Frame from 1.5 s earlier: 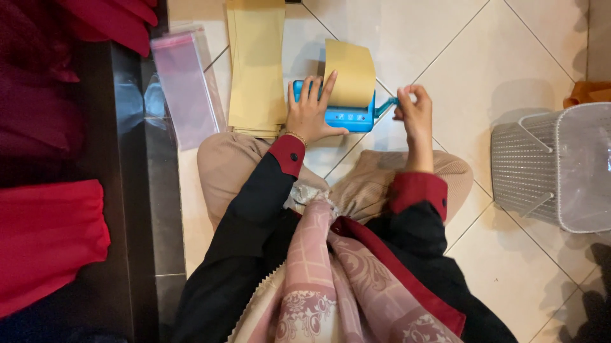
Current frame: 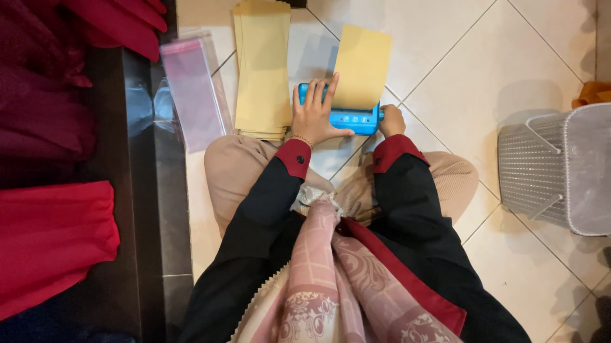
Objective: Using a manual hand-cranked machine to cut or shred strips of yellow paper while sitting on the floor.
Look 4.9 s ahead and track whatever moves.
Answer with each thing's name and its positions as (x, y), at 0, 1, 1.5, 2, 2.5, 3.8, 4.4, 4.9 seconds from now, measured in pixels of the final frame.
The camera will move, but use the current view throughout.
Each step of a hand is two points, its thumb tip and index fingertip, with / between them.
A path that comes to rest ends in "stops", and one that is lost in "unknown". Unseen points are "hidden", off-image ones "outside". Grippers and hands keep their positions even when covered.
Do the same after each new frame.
yellow paper strip: (362, 67) (364, 62) (367, 79) (366, 102) (351, 115) (355, 120) stops
left hand: (354, 133)/(337, 76) (314, 88)/(318, 85) stops
right hand: (383, 115)/(380, 110) (381, 138)/(381, 132) (385, 152)/(383, 147) (398, 122)/(394, 115) (396, 86)/(402, 87) (392, 67)/(389, 69) (381, 122)/(377, 123) (377, 161)/(382, 149)

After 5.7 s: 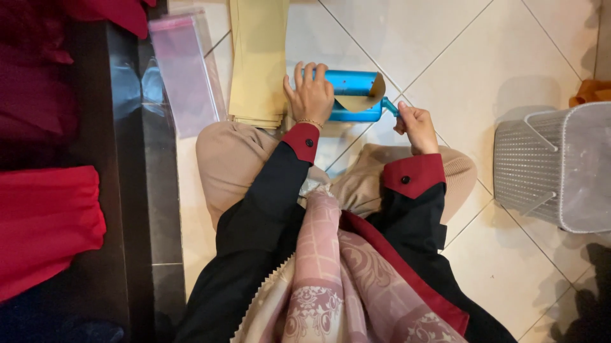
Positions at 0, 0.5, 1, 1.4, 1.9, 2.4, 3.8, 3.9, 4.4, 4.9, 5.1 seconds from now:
left hand: (323, 82)/(325, 71) (323, 76)/(326, 73) (325, 77)/(325, 72) (324, 75)/(324, 69) (336, 77)/(328, 71) (337, 76)/(327, 70) (337, 76)/(326, 68) (337, 76)/(326, 68) (336, 76)/(325, 68) (334, 75)/(324, 60) (269, 74)/(265, 65)
right hand: (400, 102)/(403, 125) (413, 87)/(399, 110) (413, 53)/(406, 81) (405, 47)/(395, 70) (380, 103)/(378, 103) (399, 127)/(399, 121) (408, 89)/(404, 89) (408, 75)/(404, 80) (377, 69)/(382, 89) (380, 110)/(373, 112) (385, 116)/(391, 105)

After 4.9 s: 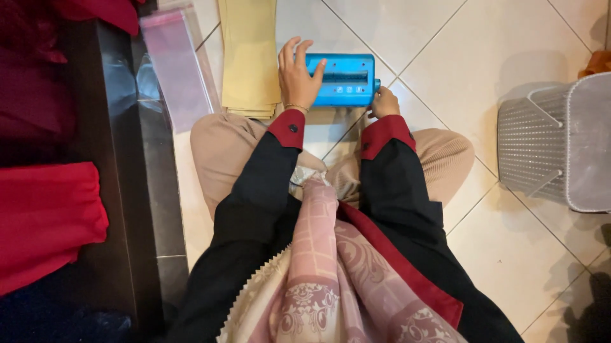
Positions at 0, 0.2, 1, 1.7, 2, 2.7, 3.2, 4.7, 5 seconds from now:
blue hand-cranked paper shredder: (334, 81) (331, 79) (326, 45) (327, 73) (326, 72) (325, 75) (327, 73) (336, 82) (336, 82)
yellow paper strip: (249, 52) (249, 52) (249, 52) (249, 52) (249, 52) (249, 49) (189, 2) (307, 13) outside
left hand: (322, 58)/(311, 43) (258, 62)/(254, 53) (233, 88)/(216, 79) (251, 98)/(225, 88) (251, 100)/(233, 85) (244, 100)/(228, 83) (236, 74)/(228, 72) (328, 42)/(315, 39) (323, 43)/(312, 50)
right hand: (375, 93)/(368, 96) (379, 98)/(385, 87) (347, 73)/(345, 20) (342, 103)/(338, 56) (343, 102)/(339, 56) (342, 102)/(341, 57) (338, 88)/(358, 52) (344, 57)/(347, 56) (349, 48)/(351, 63)

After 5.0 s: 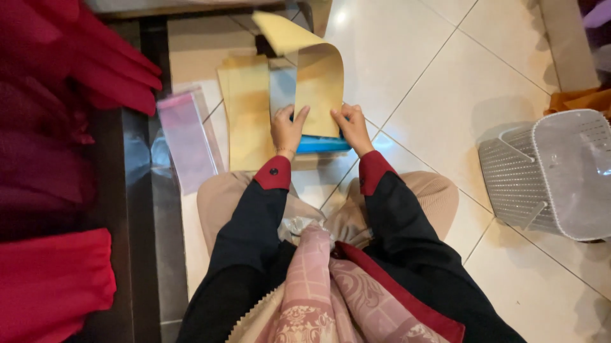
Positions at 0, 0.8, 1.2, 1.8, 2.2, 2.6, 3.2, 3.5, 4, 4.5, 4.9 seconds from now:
yellow paper strip: (315, 67) (324, 72) (323, 75) (314, 100) (316, 101) (315, 103) (310, 109) (315, 116) (318, 114) (317, 113) (321, 100)
left hand: (307, 107)/(299, 113) (300, 116)/(297, 113) (301, 123)/(298, 118) (317, 118)/(298, 110) (317, 123)/(288, 92) (325, 128)/(288, 90) (326, 128)/(288, 92) (330, 133)/(296, 93) (321, 123)/(299, 94) (318, 121)/(296, 98) (323, 125)/(302, 96)
right hand: (330, 110)/(334, 121) (330, 112)/(333, 107) (331, 117)/(334, 114) (336, 127)/(348, 124) (341, 138)/(356, 133) (358, 162)/(369, 138) (361, 156)/(359, 163) (371, 128)/(376, 127) (362, 117)/(364, 120) (361, 169)/(357, 164) (372, 127)/(377, 127)

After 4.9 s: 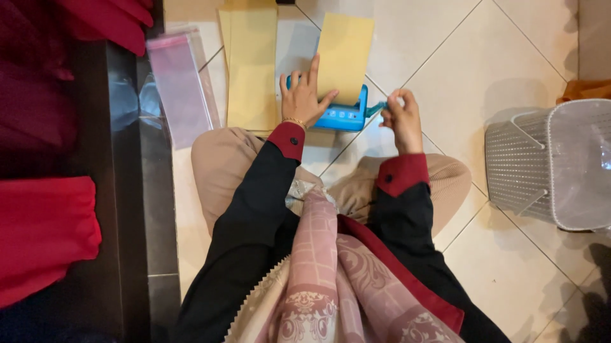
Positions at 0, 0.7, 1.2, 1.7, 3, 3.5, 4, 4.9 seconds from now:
yellow paper strip: (344, 59) (341, 65) (344, 69) (346, 76) (344, 93) (341, 95) (344, 104) hidden
left hand: (337, 90)/(317, 54) (336, 88)/(310, 51) (334, 88)/(309, 53) (335, 90)/(318, 55) (335, 92)/(320, 81) stops
right hand: (388, 97)/(394, 98) (378, 133)/(375, 125) (367, 91)/(370, 90) (391, 116)/(388, 113) (372, 139)/(368, 136) (392, 74)/(387, 78) (367, 115)/(364, 109) (382, 71)/(384, 80)

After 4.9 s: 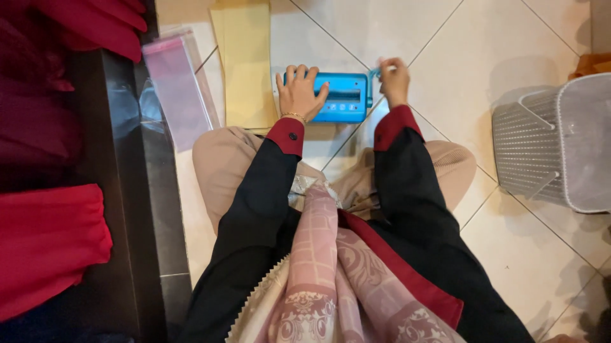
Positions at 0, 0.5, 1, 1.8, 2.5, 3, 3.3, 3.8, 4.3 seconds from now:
left hand: (325, 83)/(317, 73) (324, 79)/(315, 69) (269, 17)/(250, 2) outside (419, 305)/(453, 301) (332, 227)/(334, 225) (317, 273)/(342, 254) (321, 232)/(330, 228) (273, 143)/(262, 125)
right hand: (381, 57)/(383, 66) (381, 106)/(383, 92) (209, 302)/(177, 320) (240, 289)/(224, 271) (358, 94)/(358, 79) (368, 309)/(334, 295) (370, 282)/(349, 259) (295, 234)/(297, 226) (323, 126)/(330, 90)

